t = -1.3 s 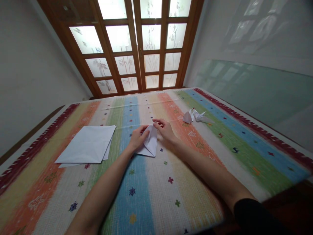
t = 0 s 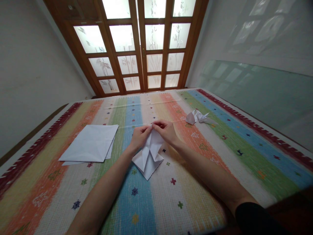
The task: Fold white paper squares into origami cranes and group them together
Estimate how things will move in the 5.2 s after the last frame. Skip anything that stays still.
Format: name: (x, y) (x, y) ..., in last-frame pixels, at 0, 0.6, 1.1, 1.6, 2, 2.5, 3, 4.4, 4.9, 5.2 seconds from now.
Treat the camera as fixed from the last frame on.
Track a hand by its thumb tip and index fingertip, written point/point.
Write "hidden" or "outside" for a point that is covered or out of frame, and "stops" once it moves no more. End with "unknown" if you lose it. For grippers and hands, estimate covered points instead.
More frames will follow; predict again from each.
partly folded white origami paper: (150, 153) (151, 153) (150, 150) (148, 149) (147, 149) (149, 141) (151, 140) (158, 138) (155, 136) (155, 135)
left hand: (153, 127)/(155, 131) (155, 129)/(155, 136) (153, 126)/(153, 133) (149, 124)/(151, 127) (150, 124)/(151, 126) (150, 128)/(150, 122) (149, 132)/(150, 130) (147, 130)/(148, 126) (154, 146)/(153, 147) (151, 143)/(152, 146)
right hand: (152, 125)/(151, 126) (154, 125)/(154, 128) (153, 125)/(153, 127) (150, 127)/(154, 130) (151, 130)/(153, 132) (154, 129)/(159, 132) (156, 130)/(159, 132) (159, 145)/(159, 145) (157, 141)/(158, 142) (153, 140)/(155, 142)

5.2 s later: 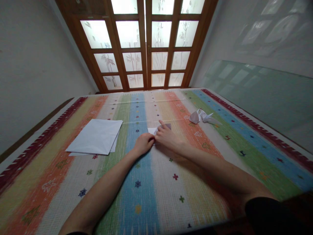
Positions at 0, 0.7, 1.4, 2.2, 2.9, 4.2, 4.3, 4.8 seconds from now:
left hand: (153, 140)/(154, 143) (155, 140)/(156, 141) (152, 144)/(153, 143) (152, 145)/(151, 146) (150, 150)/(154, 144) (152, 144)/(151, 146) (152, 143)/(151, 146) (152, 149)/(151, 149)
right hand: (156, 137)/(157, 139) (165, 136)/(164, 137) (168, 135)/(163, 135) (166, 135)/(166, 136) (162, 133)/(162, 136) (156, 142)/(156, 143) (156, 141)/(156, 142) (155, 139)/(155, 140)

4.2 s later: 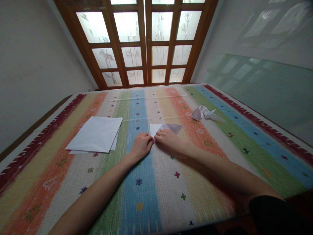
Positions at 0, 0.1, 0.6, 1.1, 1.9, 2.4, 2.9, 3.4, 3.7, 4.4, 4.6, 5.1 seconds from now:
partly folded white origami paper: (162, 130) (161, 129) (159, 129) (160, 129) (159, 130) (161, 131) (159, 132) (158, 130) (159, 136) (159, 141) (159, 142) (156, 146)
left hand: (153, 141)/(152, 143) (153, 141)/(152, 143) (154, 147)/(152, 147) (154, 150)/(155, 148) (154, 149)/(157, 148) (154, 150)/(157, 148) (154, 150)/(157, 148) (158, 122)/(160, 117) (155, 122)/(157, 126) (153, 125)/(156, 128) (154, 124)/(155, 130) (153, 123)/(153, 131)
right hand: (157, 140)/(157, 141) (157, 138)/(157, 139) (156, 136)/(156, 137) (156, 137)/(157, 138) (157, 139)/(156, 140) (169, 130)/(169, 131) (164, 128)/(158, 123) (163, 127)/(162, 120) (162, 125)/(162, 121) (161, 131)/(157, 123) (162, 131)/(158, 124) (161, 134)/(154, 128)

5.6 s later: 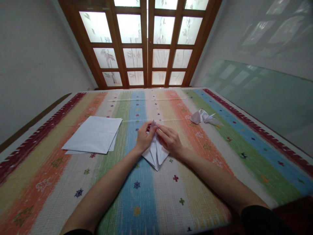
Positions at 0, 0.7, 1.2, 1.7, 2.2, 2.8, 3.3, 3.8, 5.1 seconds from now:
partly folded white origami paper: (156, 148) (158, 148) (156, 147) (158, 148) (158, 148) (157, 150) (157, 151) (156, 152) (157, 154)
left hand: (156, 126)/(156, 125) (156, 124)/(156, 128) (151, 123)/(153, 125) (156, 125)/(159, 124) (154, 124)/(154, 129) (156, 125)/(157, 130) (157, 126)/(158, 130) (158, 127)/(159, 132) (164, 132)/(163, 137)
right hand: (159, 137)/(153, 130) (161, 133)/(158, 130) (158, 131)/(157, 133) (160, 128)/(159, 130) (158, 129)/(159, 129) (160, 127)/(160, 128) (159, 128)/(160, 129) (161, 128)/(161, 128) (160, 128)/(163, 129)

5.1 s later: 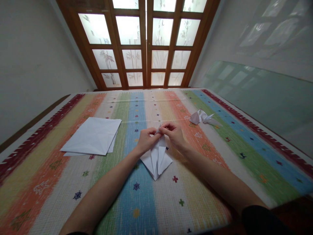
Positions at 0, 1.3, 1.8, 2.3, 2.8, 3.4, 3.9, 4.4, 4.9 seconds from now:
partly folded white origami paper: (156, 155) (154, 149) (152, 152) (152, 149) stops
left hand: (163, 133)/(162, 138) (157, 127)/(153, 133) (156, 125)/(156, 129) (152, 123)/(155, 126) (147, 119)/(154, 124) (147, 141)/(153, 136) (147, 146)/(152, 138) (148, 154)/(153, 141) (151, 154)/(153, 140)
right hand: (159, 129)/(162, 130) (156, 131)/(157, 133) (154, 133)/(157, 137) (155, 136)/(155, 137) (156, 135)/(158, 139) (157, 140)/(155, 140) (156, 145)/(151, 143) (155, 153)/(152, 153) (156, 156)/(152, 157)

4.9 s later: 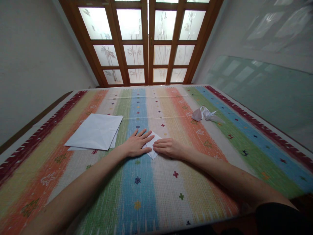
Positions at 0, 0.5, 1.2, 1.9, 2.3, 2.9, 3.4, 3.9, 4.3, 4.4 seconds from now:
partly folded white origami paper: (153, 144) (155, 143) (154, 143) (154, 143) (154, 143) (161, 137) (159, 141) (163, 140) (164, 138) (164, 137)
left hand: (152, 150)/(154, 137) (150, 149)/(154, 137) (156, 157)/(153, 135) (157, 158)/(158, 143) (154, 153)/(153, 135) (155, 147)/(151, 130) (160, 156)/(155, 138) (160, 157)/(155, 134) (163, 154)/(157, 129) (162, 156)/(157, 129)
right hand: (157, 152)/(153, 152) (156, 164)/(151, 164) (158, 152)/(156, 141) (161, 148)/(158, 152) (158, 139)/(160, 131) (154, 153)/(155, 148) (156, 150)/(157, 133) (174, 146)/(171, 132) (173, 135)/(173, 125) (174, 133)/(170, 125)

